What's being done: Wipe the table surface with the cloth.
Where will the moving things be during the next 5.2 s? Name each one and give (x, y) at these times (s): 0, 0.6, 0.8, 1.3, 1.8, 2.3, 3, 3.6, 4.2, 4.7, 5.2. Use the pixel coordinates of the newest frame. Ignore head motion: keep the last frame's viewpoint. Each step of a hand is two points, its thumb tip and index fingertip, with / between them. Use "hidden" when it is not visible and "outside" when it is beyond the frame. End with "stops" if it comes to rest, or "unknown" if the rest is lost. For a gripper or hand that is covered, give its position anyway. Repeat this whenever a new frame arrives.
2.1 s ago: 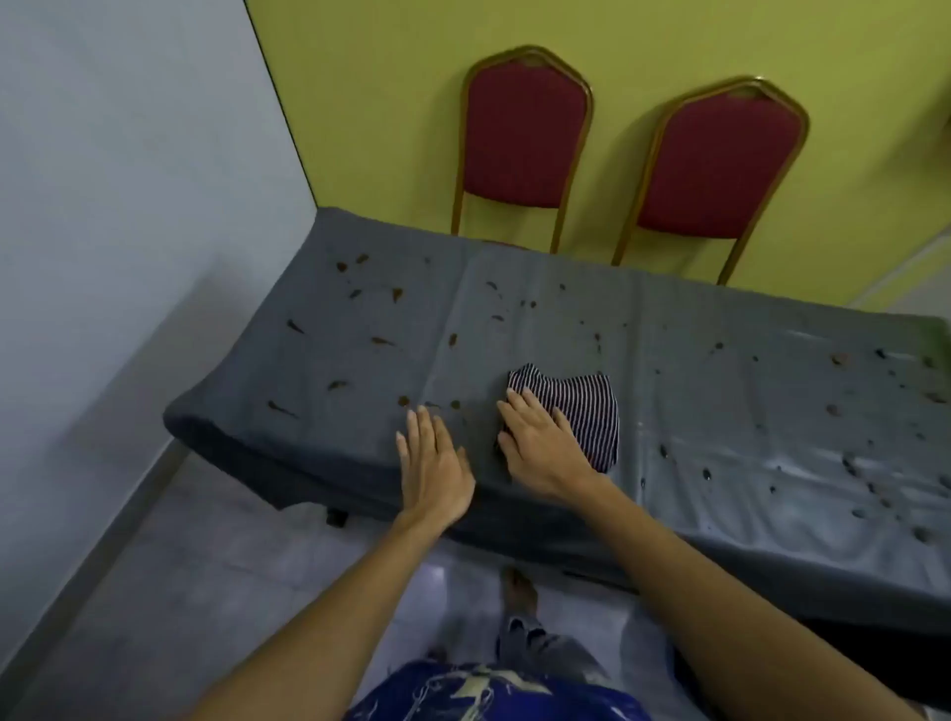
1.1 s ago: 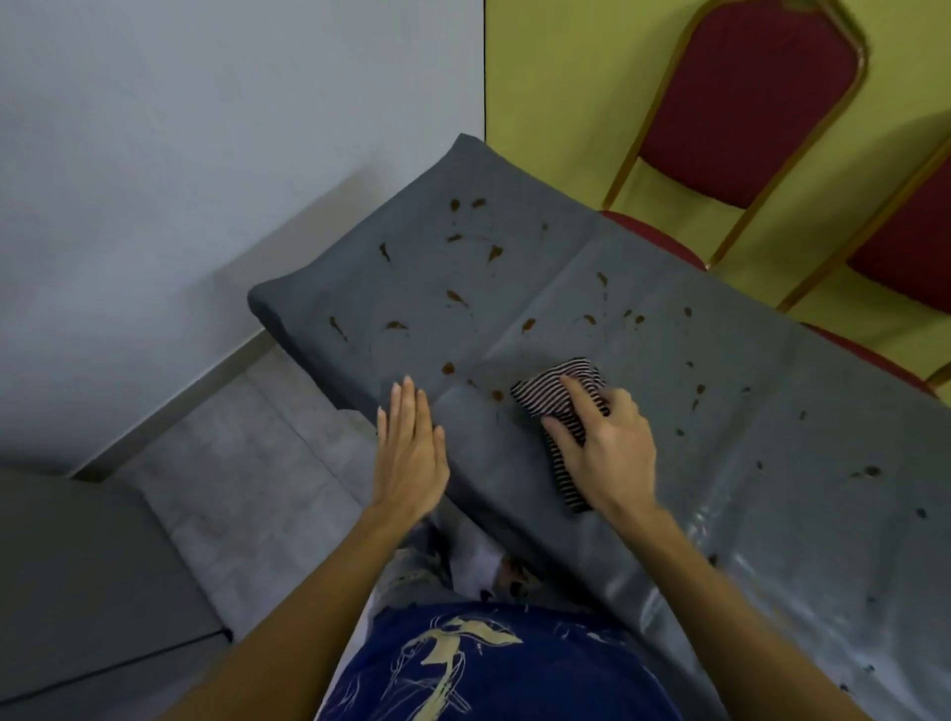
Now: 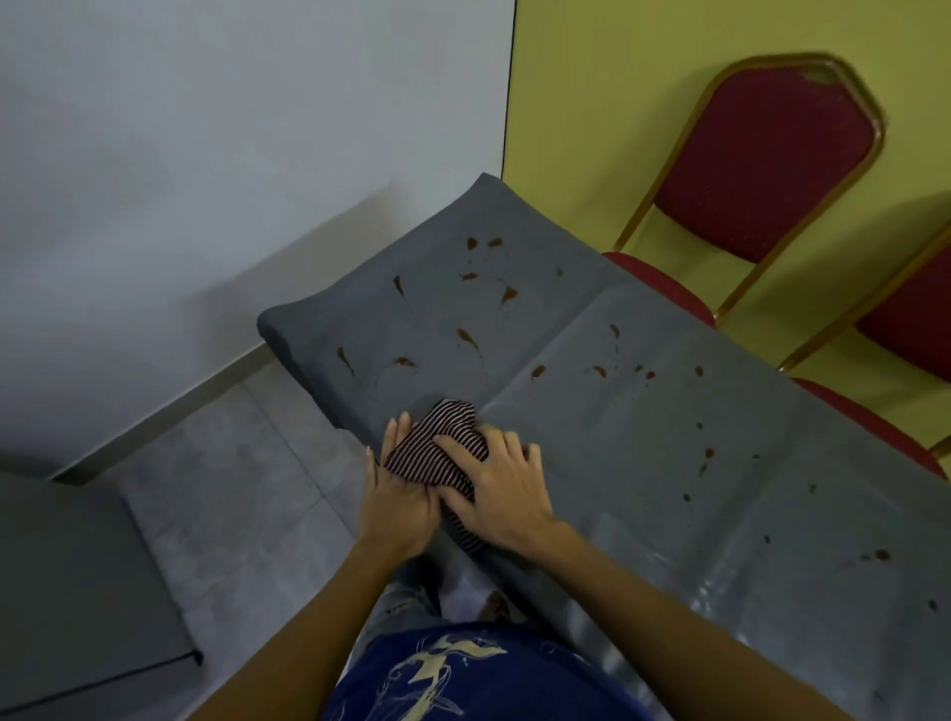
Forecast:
dark striped cloth: (449, 458) (449, 416) (469, 401) (367, 407) (367, 368) (363, 340) (322, 336) (362, 290) (368, 288) (356, 300) (392, 291)
left hand: (442, 478)/(423, 421) (412, 462)/(397, 429) (416, 461)/(398, 423) (343, 414)/(328, 379) (346, 421)/(334, 387) (304, 371)/(298, 345) (320, 356)/(308, 323) (345, 345)/(341, 320) (341, 345)/(334, 315) (340, 344)/(336, 325) (382, 343)/(374, 305)
right hand: (443, 485)/(444, 436) (447, 430)/(448, 390) (465, 415)/(465, 380) (359, 425)/(359, 387) (363, 382)/(364, 346) (354, 344)/(364, 312) (320, 348)/(320, 317) (358, 301)/(357, 272) (364, 299)/(362, 269) (356, 310)/(357, 281) (388, 294)/(404, 270)

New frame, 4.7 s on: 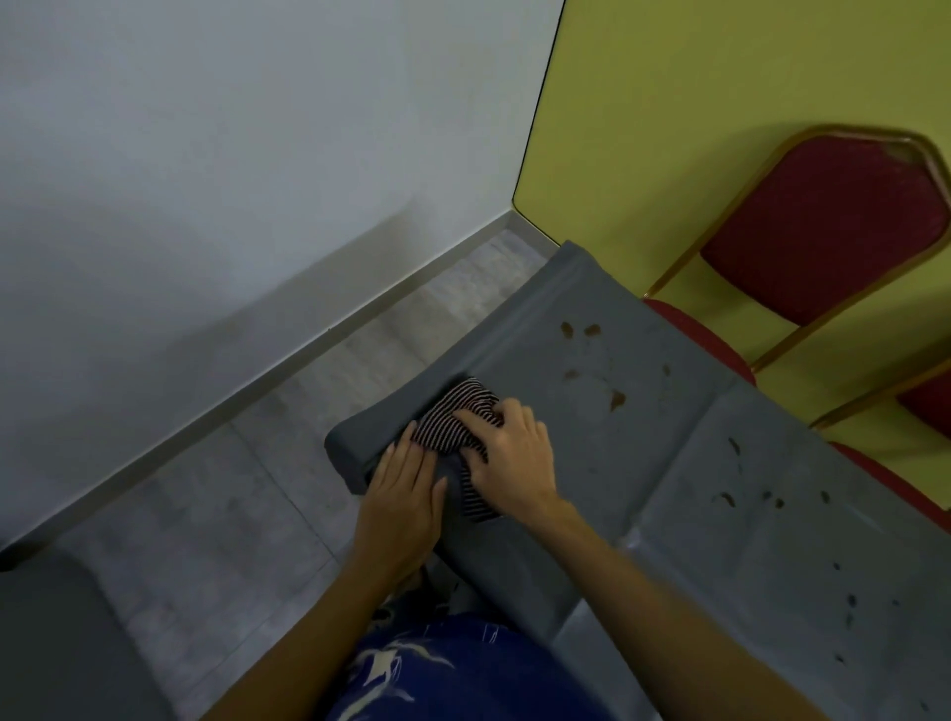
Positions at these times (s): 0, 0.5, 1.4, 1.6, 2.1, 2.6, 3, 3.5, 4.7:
dark striped cloth: (464, 431) (507, 420) (655, 490) (679, 497) (575, 453) (583, 376) (667, 406) (621, 346) (672, 344)
left hand: (440, 481)/(426, 448) (487, 476)/(473, 425) (528, 445)/(518, 402) (523, 444)/(516, 401) (528, 440)/(519, 397) (521, 402)/(525, 362) (532, 394)/(533, 357) (529, 395)/(531, 357) (537, 366)/(544, 336)
right hand: (465, 445)/(463, 406) (503, 425)/(519, 393) (650, 492)/(673, 470) (675, 489)/(707, 471) (565, 478)/(587, 434) (576, 390)/(597, 358) (664, 414)/(683, 387) (619, 355)/(634, 330) (670, 345)/(693, 328)

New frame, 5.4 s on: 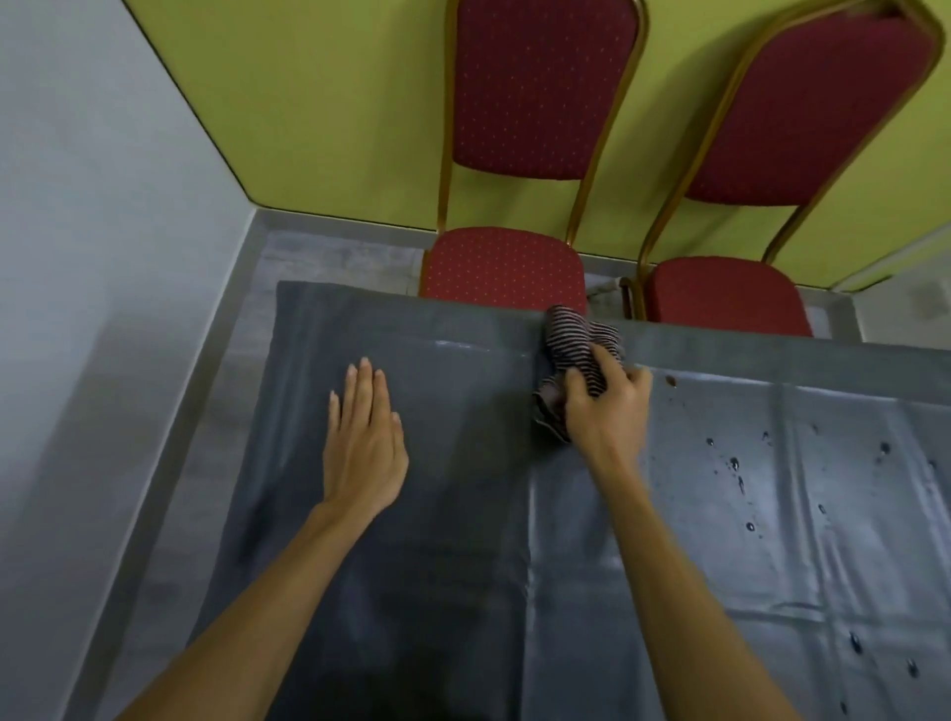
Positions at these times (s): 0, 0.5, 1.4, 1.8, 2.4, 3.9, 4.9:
dark striped cloth: (576, 366) (590, 377) (616, 407) (688, 448) (696, 492) (713, 457) (857, 385)
left hand: (388, 413)/(372, 371) (433, 414)/(421, 372) (512, 439)/(499, 391) (519, 448)/(505, 403) (517, 442)/(504, 398) (651, 501)/(625, 451) (711, 476)/(678, 433)
right hand: (574, 369)/(597, 343) (592, 380)/(609, 349) (615, 414)/(637, 382) (689, 463)/(709, 432) (697, 505)/(717, 474) (726, 475)/(723, 431) (859, 388)/(867, 358)

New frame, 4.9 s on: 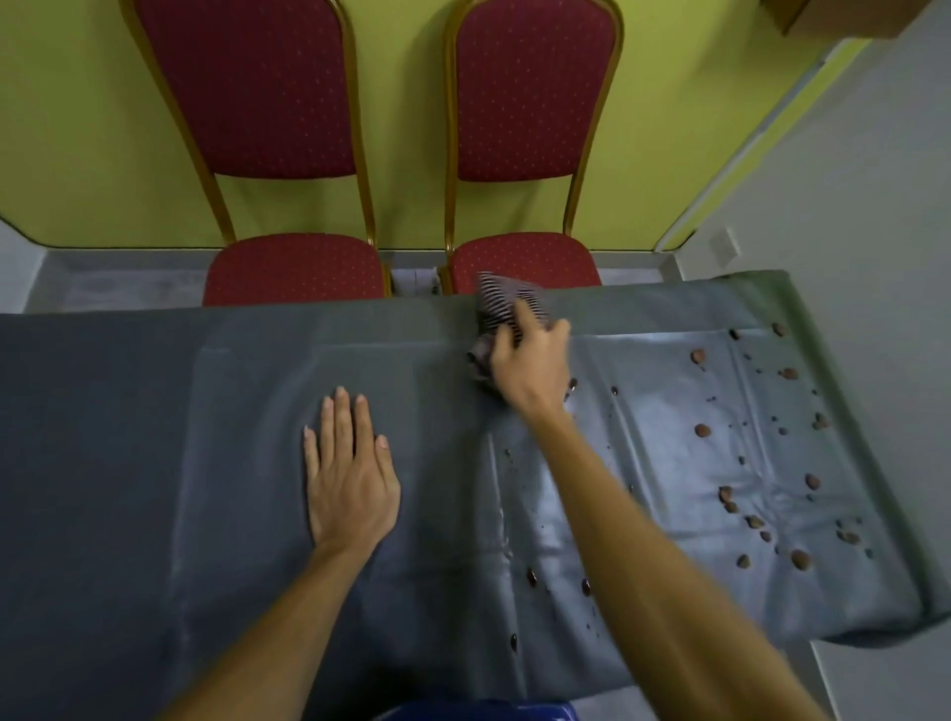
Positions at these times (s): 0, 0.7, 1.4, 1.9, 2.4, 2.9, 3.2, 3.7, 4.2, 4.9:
dark striped cloth: (507, 324) (470, 417) (428, 503) (542, 517) (602, 582) (546, 626) (600, 606) (630, 611) (573, 630) (629, 613)
left hand: (378, 440)/(352, 403) (377, 444)/(353, 405) (383, 515)/(364, 462) (397, 542)/(373, 486) (405, 562)/(383, 506) (426, 601)/(413, 539) (425, 600)/(410, 539) (420, 601)/(407, 541) (493, 599)/(476, 542) (528, 581)/(500, 530)
right hand: (504, 327)/(513, 297) (474, 432)/(480, 393) (434, 520)/(437, 476) (541, 529)/(556, 489) (606, 593)/(626, 557) (552, 652)/(558, 604) (599, 623)/(624, 585) (637, 632)/(644, 587) (571, 662)/(581, 605) (636, 642)/(627, 588)

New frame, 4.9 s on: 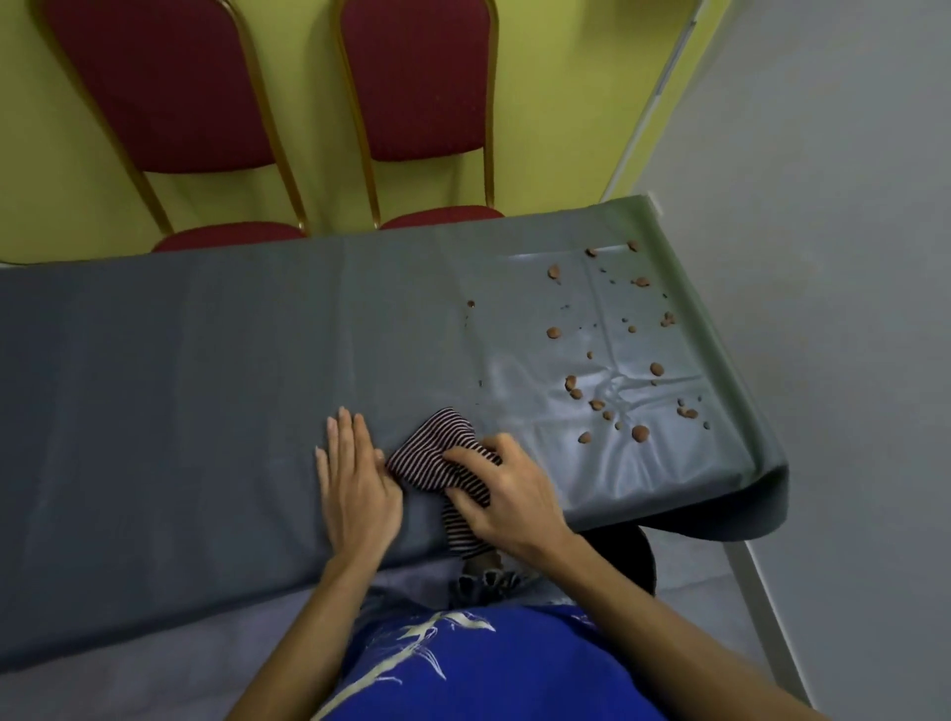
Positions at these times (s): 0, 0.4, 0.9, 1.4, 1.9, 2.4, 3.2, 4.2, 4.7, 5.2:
dark striped cloth: (449, 468) (471, 394) (494, 377) (452, 398) (487, 368) (434, 346) (508, 302) (459, 318) (453, 331) (522, 357)
left hand: (370, 458)/(350, 421) (384, 436)/(360, 407) (389, 435)/(363, 405) (388, 435)/(366, 408) (387, 420)/(365, 389) (384, 374)/(358, 348) (383, 350)/(363, 322) (426, 341)/(402, 306) (419, 348)/(398, 310) (420, 337)/(402, 310)
right hand: (453, 489)/(450, 449) (476, 405)/(477, 371) (501, 379)/(505, 351) (462, 409)/(457, 369) (487, 381)/(498, 342) (439, 360)/(436, 324) (508, 302)/(525, 283) (458, 319)/(475, 305) (455, 332)/(469, 314) (524, 353)/(542, 339)

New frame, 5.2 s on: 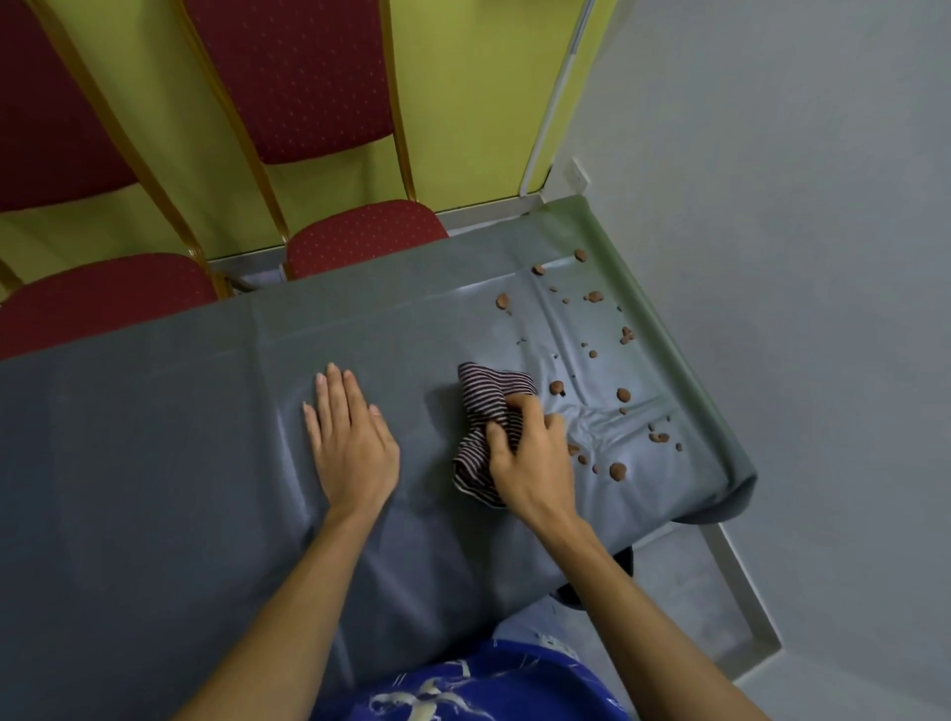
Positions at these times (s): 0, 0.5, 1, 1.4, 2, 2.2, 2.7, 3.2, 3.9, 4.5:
dark striped cloth: (492, 425) (416, 377) (409, 374) (449, 269) (496, 253) (505, 251) (538, 251) (561, 295) (587, 299) (613, 320)
left hand: (370, 412)/(342, 379) (358, 397)/(354, 363) (456, 397)/(420, 347) (476, 284)/(465, 236) (512, 267)/(509, 218) (523, 268)/(526, 226) (551, 273)/(557, 229) (570, 317)/(581, 278) (595, 327)/(611, 295) (617, 346)/(643, 315)
right hand: (494, 422)/(510, 399) (417, 382)/(431, 344) (516, 384)/(529, 344) (532, 394)/(544, 353) (564, 396)/(559, 371) (580, 397)/(575, 369) (627, 396)/(633, 365) (627, 406)/(636, 372) (632, 402)/(632, 367) (646, 392)/(643, 366)

